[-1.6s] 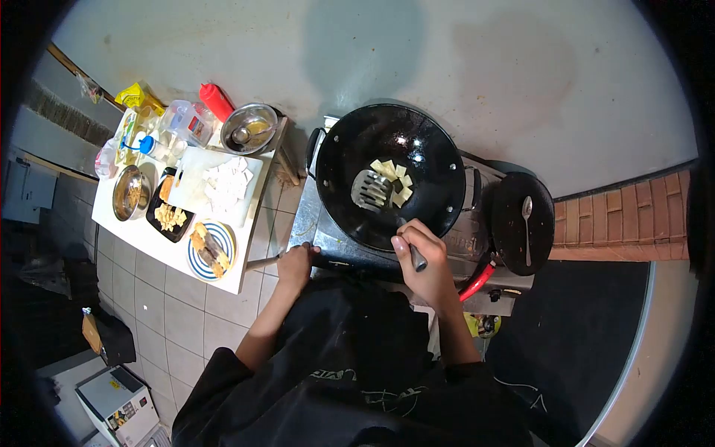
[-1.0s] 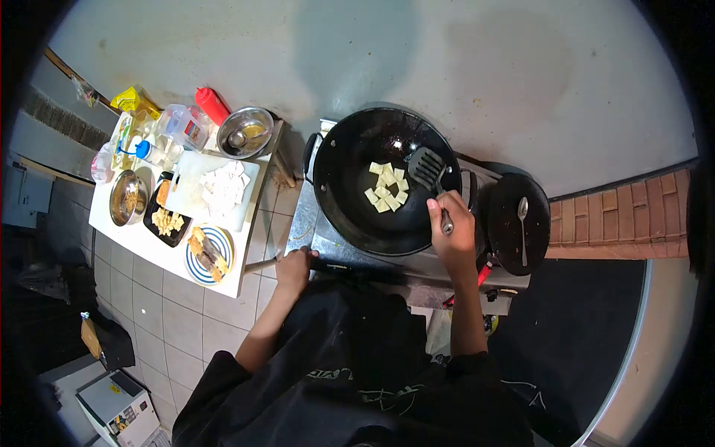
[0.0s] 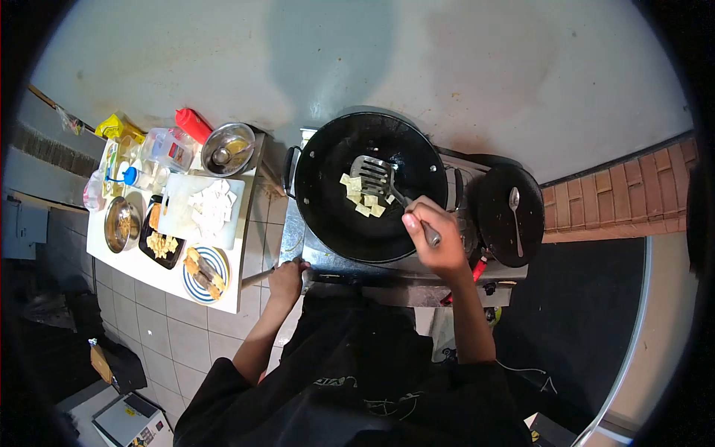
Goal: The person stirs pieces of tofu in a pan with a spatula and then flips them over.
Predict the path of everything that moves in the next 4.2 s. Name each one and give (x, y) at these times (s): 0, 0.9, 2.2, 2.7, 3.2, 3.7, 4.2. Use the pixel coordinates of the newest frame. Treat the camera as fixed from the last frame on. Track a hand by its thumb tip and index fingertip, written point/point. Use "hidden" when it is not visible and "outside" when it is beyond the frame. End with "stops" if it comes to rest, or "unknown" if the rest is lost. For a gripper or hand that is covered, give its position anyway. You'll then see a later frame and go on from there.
slotted spatula: (392, 192) (415, 183) (420, 203) (400, 202) (395, 203) (385, 222) (416, 210)
right hand: (406, 215)/(413, 221) (414, 214)/(424, 214) (423, 178)/(435, 171) (416, 185)/(414, 202) (409, 204)/(405, 219) (381, 270)/(389, 268) (418, 221)/(428, 225)

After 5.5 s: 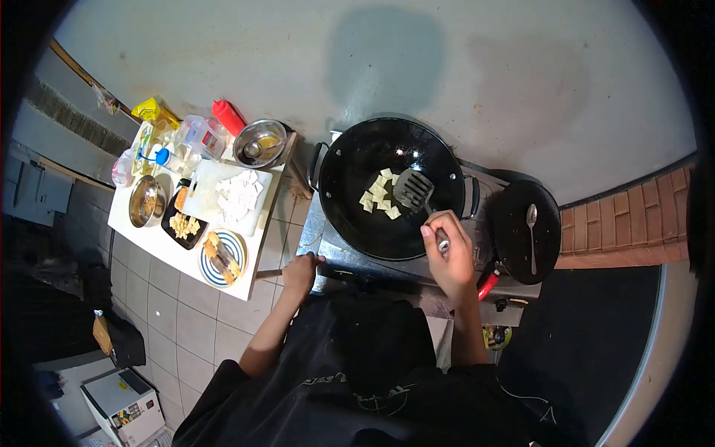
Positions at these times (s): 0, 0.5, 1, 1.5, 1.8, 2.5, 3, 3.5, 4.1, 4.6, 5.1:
slotted spatula: (426, 205) (400, 211) (405, 215) (426, 206) (428, 204) (416, 200) (405, 199) (398, 194) (407, 199) (401, 192) (437, 188)
right hand: (423, 227)/(432, 230) (397, 238)/(408, 237) (403, 247)/(414, 246) (435, 208)/(444, 205) (429, 177)/(441, 174) (432, 185)/(435, 191) (418, 198)/(414, 214) (401, 222)/(408, 225) (399, 232)/(406, 234) (393, 224)/(400, 223) (431, 210)/(435, 213)

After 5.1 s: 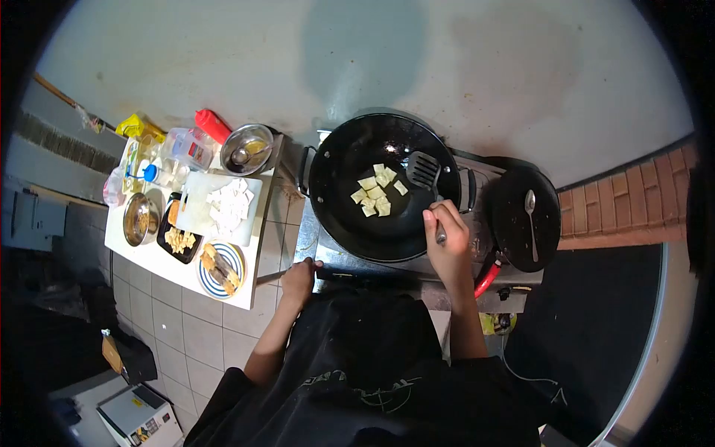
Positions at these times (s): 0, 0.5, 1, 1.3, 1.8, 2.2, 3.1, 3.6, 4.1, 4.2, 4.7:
slotted spatula: (431, 187) (404, 209) (400, 210) (402, 216) (407, 212) (398, 218) (379, 214) (389, 221) (419, 206) (422, 202) (398, 192)
pale yellow tofu pieces: (378, 190) (372, 197) (375, 198) (372, 203) (375, 202) (376, 203) (369, 205) (378, 202) (380, 193) stops
right hand: (427, 210)/(432, 212) (417, 218)/(417, 230) (403, 246)/(409, 248) (399, 248)/(406, 250) (403, 240)/(410, 240) (410, 241)/(415, 242) (393, 238)/(397, 241) (398, 249)/(404, 251) (419, 227)/(425, 232) (422, 222)/(428, 228) (395, 214)/(403, 217)

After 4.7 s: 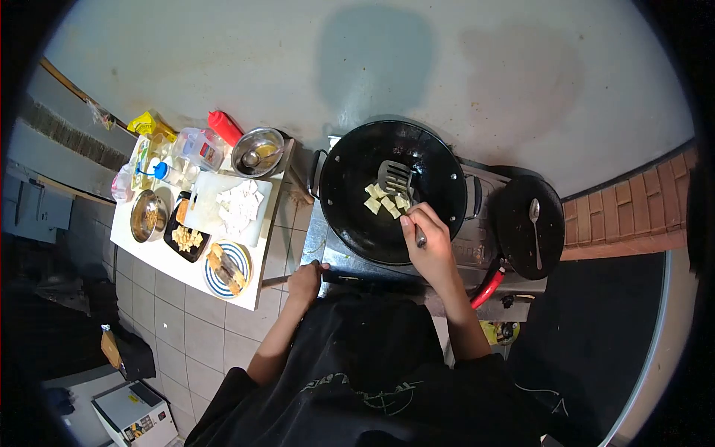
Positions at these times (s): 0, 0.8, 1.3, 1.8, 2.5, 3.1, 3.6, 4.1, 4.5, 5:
slotted spatula: (407, 196) (403, 202) (442, 196) (423, 198) (418, 205) (408, 216) (406, 219) (423, 210) (407, 208) (398, 210)
pale yellow tofu pieces: (385, 199) (387, 200) (400, 196) (388, 202) stops
right hand: (403, 216)/(410, 219) (403, 222)/(408, 224) (438, 211)/(443, 216) (425, 215)/(429, 219) (425, 217)/(429, 224) (421, 230)/(424, 236) (417, 238)/(422, 242) (425, 232)/(432, 236) (405, 225)/(412, 229) (404, 225)/(411, 230)

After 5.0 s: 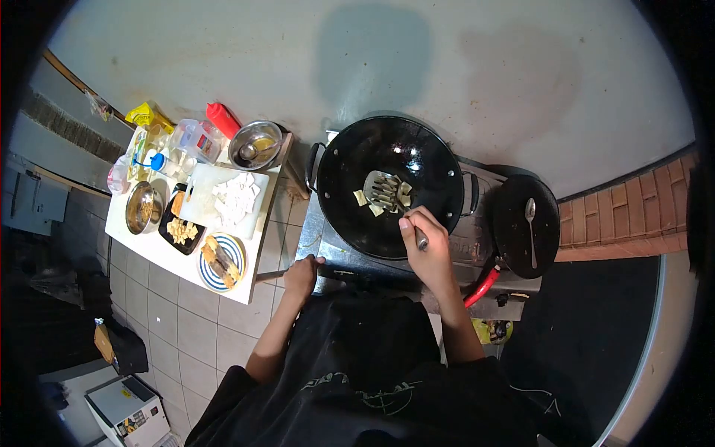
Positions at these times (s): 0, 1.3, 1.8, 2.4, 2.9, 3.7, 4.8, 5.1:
slotted spatula: (397, 203) (437, 200) (432, 206) (428, 207) (421, 209) (423, 206) (440, 193) (426, 191)
right hand: (402, 218)/(409, 223) (434, 219)/(439, 224) (426, 221)/(434, 227) (420, 221)/(429, 228) (413, 223)/(423, 229) (423, 219)/(430, 225) (435, 210)/(442, 215) (423, 208)/(430, 213)

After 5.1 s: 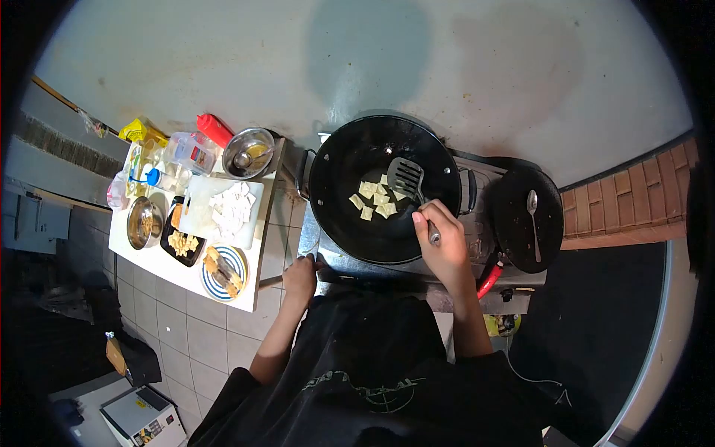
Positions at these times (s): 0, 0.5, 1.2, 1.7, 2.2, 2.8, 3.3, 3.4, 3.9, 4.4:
slotted spatula: (418, 194) (406, 203) (412, 210) (419, 209) (407, 199) (411, 193) (434, 186) (435, 187) (432, 196) (413, 204)
right hand: (416, 212)/(424, 217) (405, 222)/(413, 226) (413, 227)/(420, 232) (422, 230)/(430, 236) (403, 226)/(412, 226) (405, 218)/(413, 219) (429, 208)/(436, 210) (432, 206)/(439, 209) (433, 216)/(438, 219) (418, 223)/(425, 227)

